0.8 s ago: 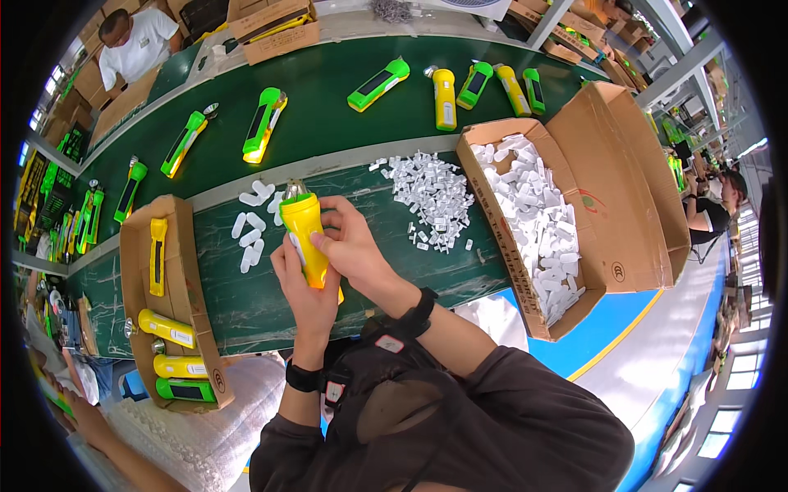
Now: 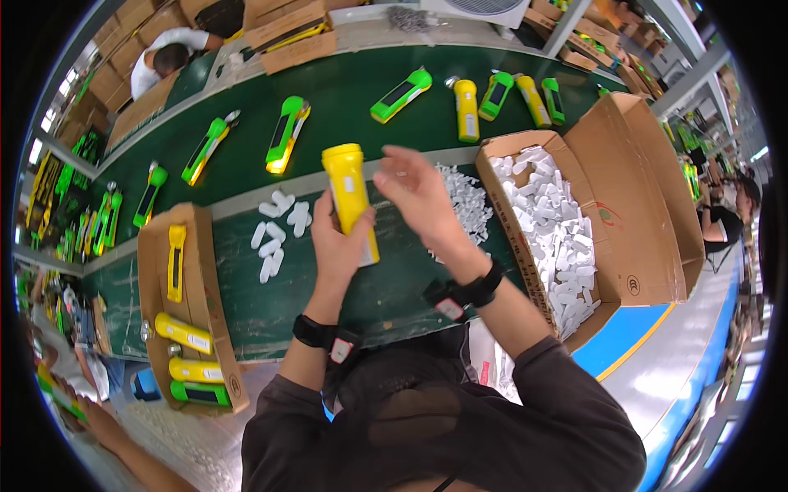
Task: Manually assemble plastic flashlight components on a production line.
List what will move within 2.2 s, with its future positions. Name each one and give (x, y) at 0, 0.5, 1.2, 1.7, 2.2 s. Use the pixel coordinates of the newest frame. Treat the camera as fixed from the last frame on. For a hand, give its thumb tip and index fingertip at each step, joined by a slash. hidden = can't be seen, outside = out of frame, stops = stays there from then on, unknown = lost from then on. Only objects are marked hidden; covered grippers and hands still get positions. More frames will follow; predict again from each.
yellow plastic flashlight: (351, 203) (335, 93) (297, 131) stops
green and yellow plastic flashlight: (496, 95) (498, 101) (498, 59) (323, 212) (340, 239)
left hand: (366, 207)/(341, 180) (341, 102)/(325, 94) (373, 106)/(359, 92) (328, 205)/(349, 187) (336, 228)/(357, 208)
right hand: (382, 169)/(397, 142) (489, 97)/(505, 93) (497, 69)/(493, 45) (348, 231)/(343, 173) (360, 249)/(362, 215)

